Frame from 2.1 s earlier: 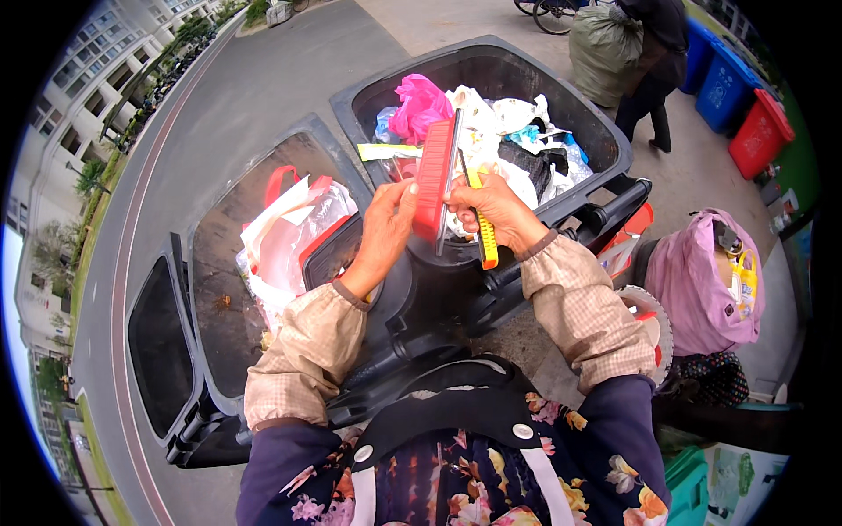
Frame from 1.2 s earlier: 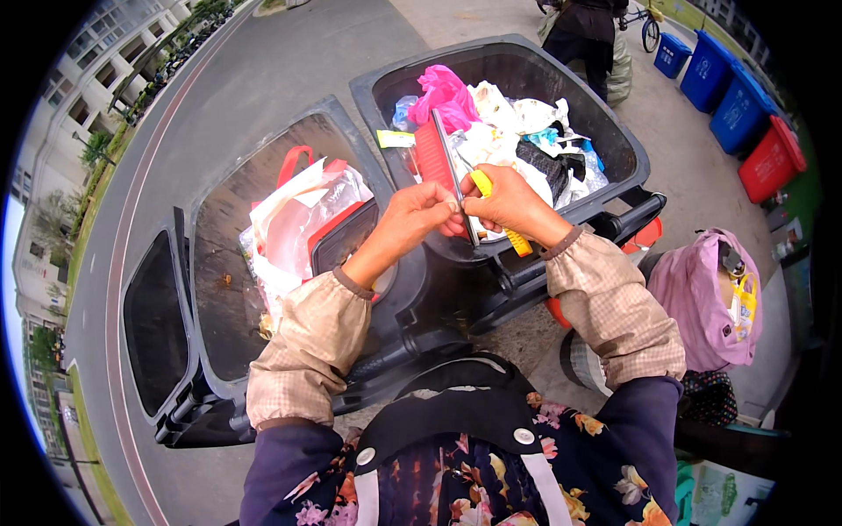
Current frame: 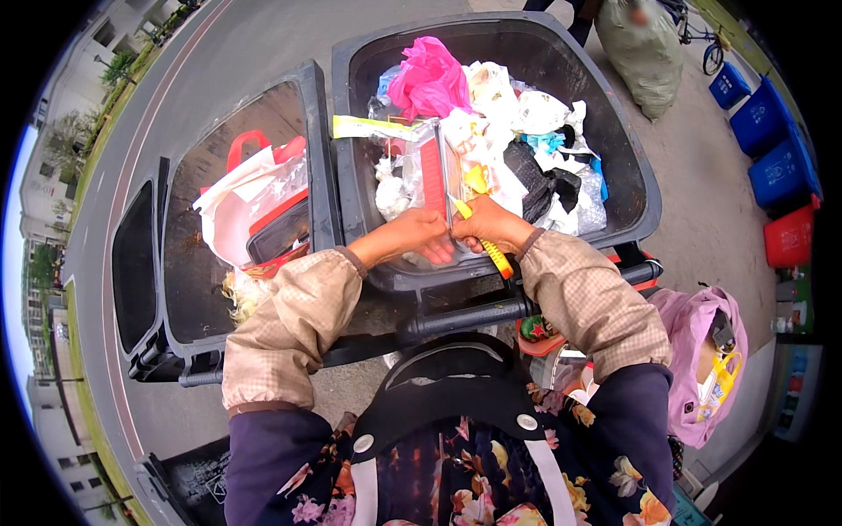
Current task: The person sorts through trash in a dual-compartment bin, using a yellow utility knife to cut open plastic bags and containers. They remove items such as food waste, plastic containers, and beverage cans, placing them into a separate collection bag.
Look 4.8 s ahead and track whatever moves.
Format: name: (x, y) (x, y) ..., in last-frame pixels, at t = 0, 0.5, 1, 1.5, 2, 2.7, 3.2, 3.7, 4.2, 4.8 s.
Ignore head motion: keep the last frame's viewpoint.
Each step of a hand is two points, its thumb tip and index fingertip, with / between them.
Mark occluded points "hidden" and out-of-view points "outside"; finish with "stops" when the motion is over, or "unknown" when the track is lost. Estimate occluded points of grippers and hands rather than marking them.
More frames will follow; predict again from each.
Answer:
yellow utility knife: (487, 243) (499, 234) (506, 218) (516, 212) (531, 204) (533, 203) (512, 203) (563, 160) (569, 164) (452, 169)
red and black takeout container: (433, 178) (442, 177) (458, 169) (464, 159) (473, 152) (471, 153) (431, 135) (404, 96) (457, 118) (457, 134)
clear plastic container lid: (446, 174) (453, 176) (470, 168) (479, 155) (491, 141) (496, 150) (466, 139) (548, 94) (576, 99) (472, 115)
left hand: (448, 224)/(450, 236) (453, 228)/(452, 224) (472, 219)/(471, 214) (488, 224)/(472, 185) (482, 202)/(483, 152) (475, 197)/(476, 157) (449, 159)/(411, 144) (362, 133)/(363, 89) (411, 147)/(435, 111) (427, 170)/(427, 141)
right hand: (454, 233)/(460, 234) (464, 215)/(466, 217) (475, 205)/(480, 204) (488, 209)/(489, 205) (504, 191)/(512, 188) (504, 183)/(507, 183) (485, 182)/(487, 182) (550, 123)/(555, 127) (566, 116)/(571, 125) (439, 173)/(456, 155)

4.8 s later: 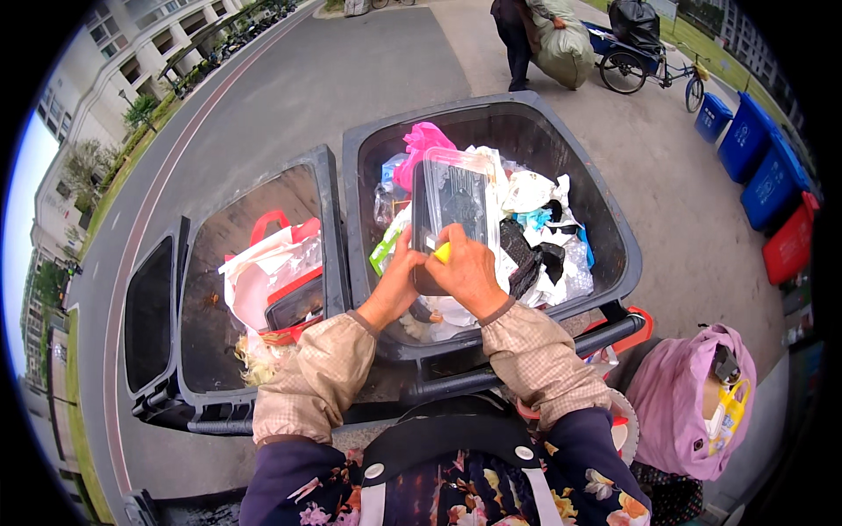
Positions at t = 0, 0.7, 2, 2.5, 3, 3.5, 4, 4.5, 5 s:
yellow utility knife: (443, 252) (432, 272) (560, 318) (609, 493) (599, 440) (560, 315) (501, 278) (514, 277) (514, 274)
red and black takeout container: (447, 221) (455, 229) (484, 231) (640, 452) (604, 443) (569, 432) stops
clear plastic container lid: (459, 204) (457, 225) (522, 251) (644, 454) hidden hidden hidden hidden hidden
red and black takeout container: (295, 301) (295, 301) (295, 301) (295, 301) (305, 299) (257, 240) (478, 245) (476, 252) (479, 254)
clear plastic container lid: (296, 304) (296, 304) hidden hidden (309, 300) (261, 237) (492, 249) (491, 254) (492, 256)
left hand: (422, 254)/(422, 227) (424, 244)/(435, 244) (521, 175)/(515, 158) (359, 218)/(375, 205) (285, 309)/(277, 286) (225, 233)/(228, 220) (476, 273)/(472, 243) (477, 257)/(475, 247) (479, 262)/(474, 248)
right hand: (432, 256)/(446, 240) (416, 278)/(428, 255) (538, 290)/(538, 272) (639, 461)/(636, 463) (680, 386)/(676, 387) (543, 268)/(540, 265) (478, 243)/(482, 246) (483, 256)/(486, 259) (487, 252)/(490, 252)

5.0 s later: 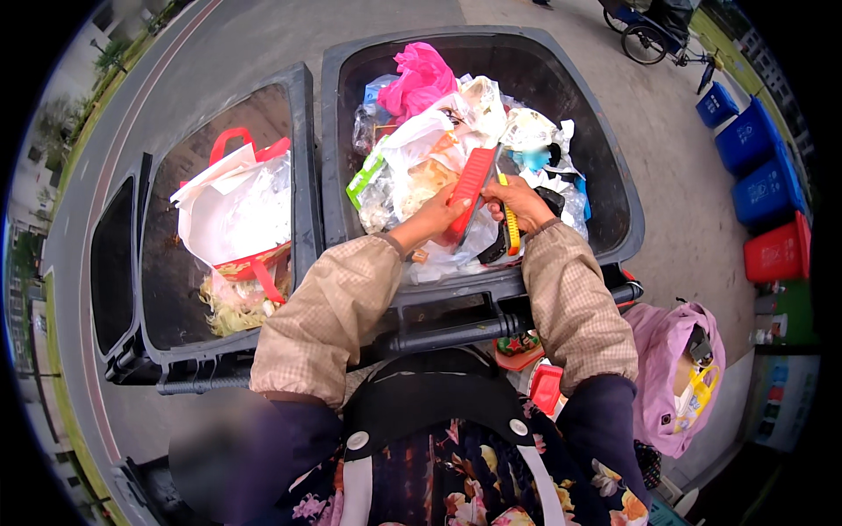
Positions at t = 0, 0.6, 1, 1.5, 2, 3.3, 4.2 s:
yellow utility knife: (509, 217) (513, 213) (515, 212) (518, 211) (501, 216) (561, 196) (486, 189)
red and black takeout container: (470, 191) (470, 192) (472, 197) (484, 210) (462, 195) (460, 124) (496, 199)
clear plastic container lid: (484, 195) (486, 195) (487, 200) (502, 210) (476, 199) (544, 161) (494, 195)
left hand: (471, 200)/(464, 184) (471, 205)/(460, 188) (472, 211)/(462, 191) (483, 224)/(474, 199) (478, 208)/(468, 185) (418, 151)/(431, 118) (483, 218)/(481, 180)
right hand: (482, 189)/(484, 190) (490, 180)/(490, 182) (491, 182)/(493, 185) (499, 191)/(500, 194) (478, 191)/(484, 188) (552, 154)/(556, 161) (470, 191)/(475, 184)

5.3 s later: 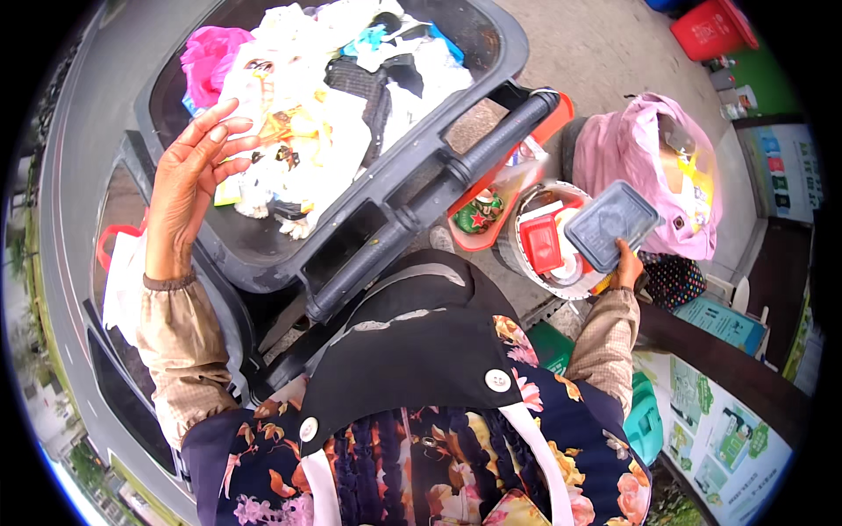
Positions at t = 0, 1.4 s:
yellow utility knife: (603, 283) (175, 295)
left hand: (218, 124)/(234, 102) (222, 256)/(211, 245)
right hand: (620, 238)/(620, 239) (192, 310)/(135, 270)

